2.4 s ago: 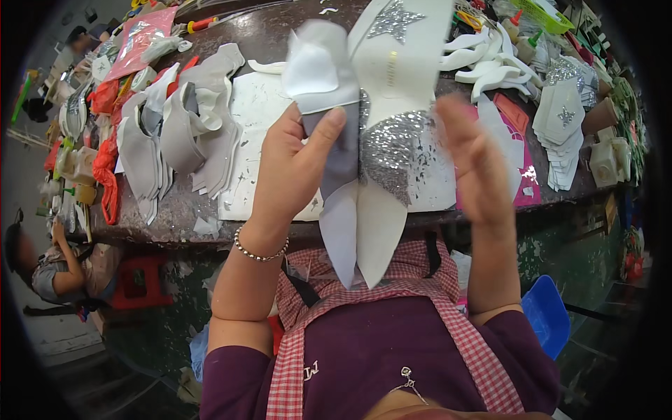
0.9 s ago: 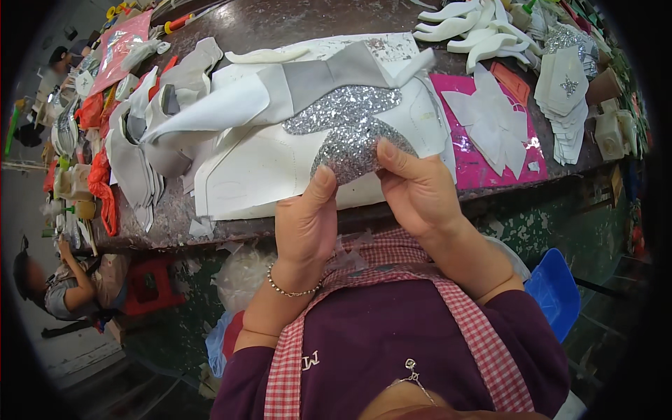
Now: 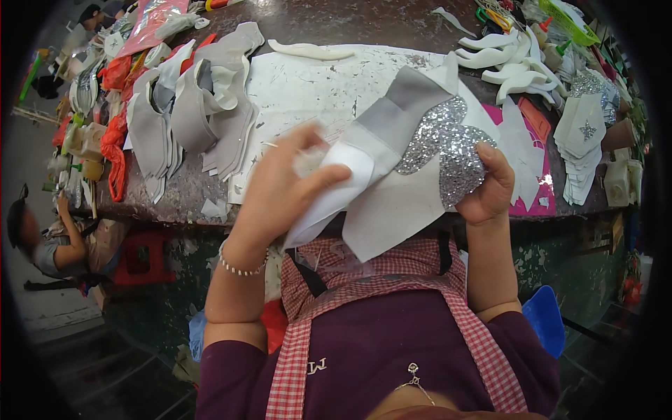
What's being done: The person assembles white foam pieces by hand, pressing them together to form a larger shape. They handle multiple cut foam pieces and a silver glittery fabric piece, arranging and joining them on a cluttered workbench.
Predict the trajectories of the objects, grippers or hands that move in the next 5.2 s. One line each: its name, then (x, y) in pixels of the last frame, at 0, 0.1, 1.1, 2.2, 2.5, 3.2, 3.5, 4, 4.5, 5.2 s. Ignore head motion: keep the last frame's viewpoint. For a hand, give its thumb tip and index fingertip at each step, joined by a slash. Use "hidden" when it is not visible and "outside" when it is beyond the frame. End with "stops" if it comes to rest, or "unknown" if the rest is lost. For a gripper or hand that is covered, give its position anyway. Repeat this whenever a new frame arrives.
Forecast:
white shoe upper with silver glitter panel and grey lining: (404, 152) (400, 155) (363, 160) (377, 158) (368, 165) (376, 170) (378, 175) (387, 112) (381, 136) (369, 131)
left hand: (339, 168)/(328, 144) (361, 173)/(356, 163) (339, 134)/(346, 127) (364, 141)/(362, 124) (362, 143)/(363, 127) (362, 150)/(363, 135) (368, 143)/(372, 136) (349, 142)/(351, 132) (353, 151)/(352, 143) (357, 139)/(346, 131)
right hand: (492, 145)/(459, 123) (473, 141)/(441, 118) (367, 231)/(369, 175) (403, 180)/(387, 138) (393, 188)/(377, 146) (397, 201)/(377, 154) (403, 197)/(387, 154) (439, 153)/(475, 81) (409, 139)/(400, 134) (384, 130)/(385, 124)

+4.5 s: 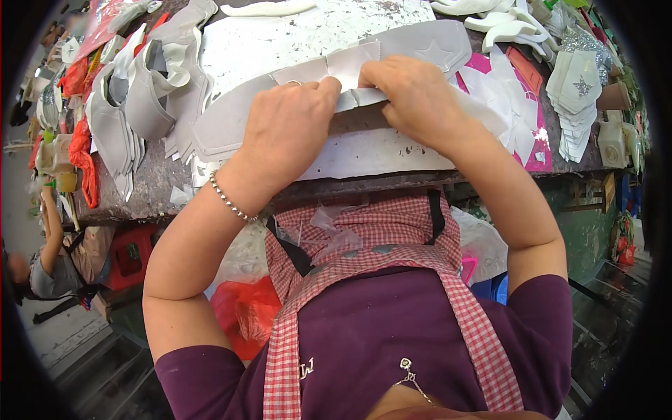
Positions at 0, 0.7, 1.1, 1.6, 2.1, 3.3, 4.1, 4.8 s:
white shoe upper with silver glitter panel and grey lining: (352, 89) (338, 85) (341, 74) (330, 82) (316, 82) (317, 88) (301, 92) (305, 89)
left hand: (321, 110)/(319, 100) (325, 96)/(312, 89) (325, 93)/(313, 83) (300, 109)/(282, 91) (294, 110)/(286, 91) (243, 126)/(223, 118) (275, 118)/(264, 117) (268, 133)/(263, 146)
right hand: (386, 90)/(374, 85) (355, 82)/(355, 76) (369, 128)/(350, 96) (363, 128)/(337, 98) (332, 132)/(328, 123) (325, 136)/(321, 125) (326, 135)/(305, 104) (304, 138)/(293, 121)

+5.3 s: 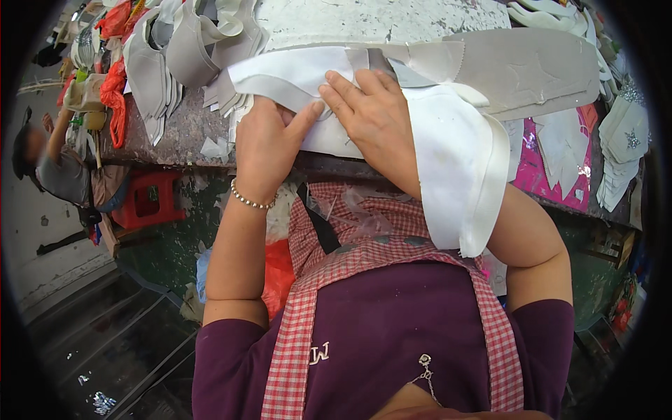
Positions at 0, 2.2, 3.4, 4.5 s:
white shoe upper with silver glitter panel and grey lining: (373, 65) (375, 74) (410, 67) (419, 59)
left hand: (315, 107)/(290, 102) (279, 90)/(273, 70) (397, 113)/(426, 90) (414, 103)/(440, 85)
right hand: (351, 115)/(335, 88) (310, 157)/(318, 107) (445, 80)/(454, 68) (468, 103)/(484, 76)

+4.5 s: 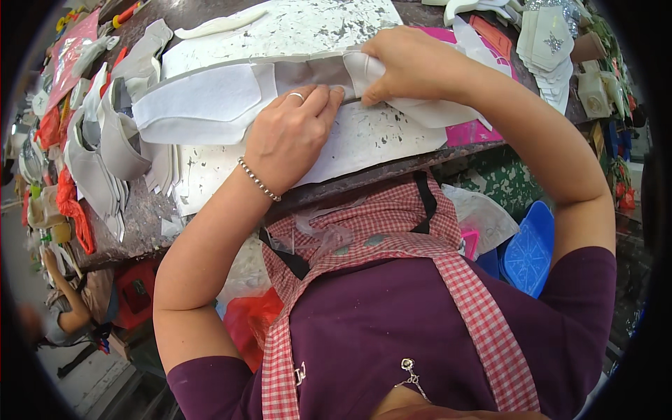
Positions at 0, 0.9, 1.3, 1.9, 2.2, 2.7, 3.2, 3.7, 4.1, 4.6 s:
white shoe upper with silver glitter panel and grey lining: (310, 76) (310, 76) (305, 75) (306, 77) (309, 73) (309, 76) (311, 77) (305, 108) (306, 106) (305, 102)
left hand: (320, 117)/(337, 91) (336, 113)/(362, 82) (337, 115)/(361, 82) (335, 114)/(355, 79) (338, 114)/(351, 82) (339, 118)/(348, 88) (344, 111)/(373, 83) (354, 122)/(367, 88) (354, 127)/(376, 89) (365, 123)/(389, 90)
right hand: (369, 94)/(377, 62) (367, 85)/(373, 68) (361, 76)/(357, 55) (351, 67)/(363, 53) (435, 67)/(424, 70) (398, 104)/(402, 91) (386, 83)/(404, 80) (391, 96)/(398, 93) (400, 102)/(402, 109) (409, 84)/(415, 74)

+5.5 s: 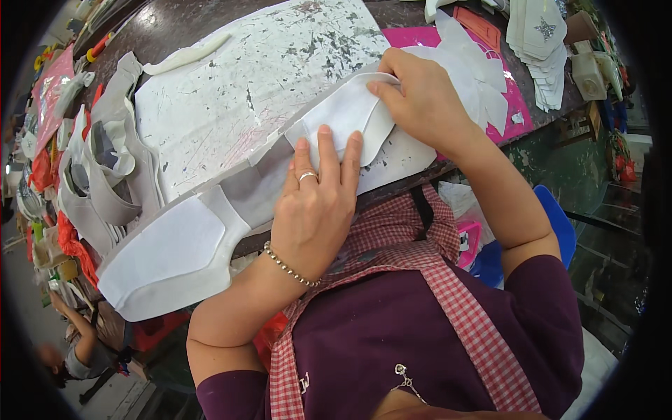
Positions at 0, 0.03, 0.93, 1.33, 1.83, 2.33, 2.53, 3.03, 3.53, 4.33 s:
left hand: (329, 176)/(352, 134) (329, 175)/(350, 133) (352, 167)/(382, 131) (387, 157)/(378, 123) (377, 138)/(369, 110) (371, 169)/(384, 137) (365, 163)/(371, 141) (357, 165)/(360, 153) (360, 160)/(359, 158) (357, 176)/(361, 155)
right hand: (377, 84)/(386, 76) (377, 84)/(385, 75) (384, 66)/(380, 39) (400, 111)/(386, 95) (402, 108)/(390, 103) (423, 114)/(414, 102) (411, 108)/(415, 95) (361, 75)/(380, 65) (382, 145)/(377, 137) (393, 148)/(383, 142)

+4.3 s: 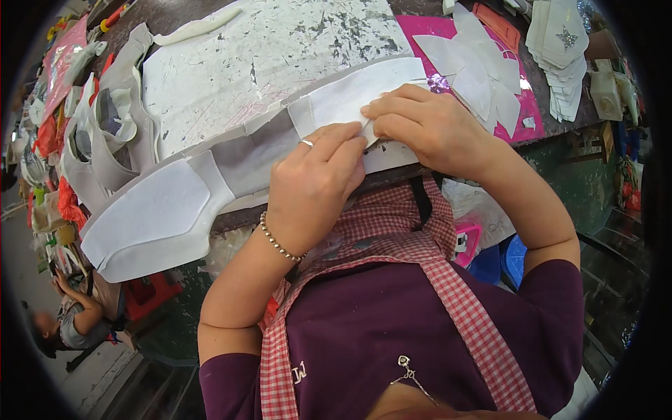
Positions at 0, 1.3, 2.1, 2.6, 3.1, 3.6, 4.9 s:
white shoe upper with silver glitter panel and grey lining: (257, 152) (261, 150) (266, 154) (246, 145) (200, 138) (282, 132) (577, 16)
left hand: (356, 159)/(362, 138) (385, 158)/(397, 121) (253, 135)/(239, 140) (222, 124)/(220, 127) (184, 197)/(209, 120) (260, 161)/(281, 108) (357, 157)/(358, 131)
right hand: (396, 134)/(386, 127) (436, 144)/(416, 117) (261, 128)/(279, 114) (291, 190)/(272, 163) (292, 114)/(276, 85) (350, 194)/(359, 164) unknown

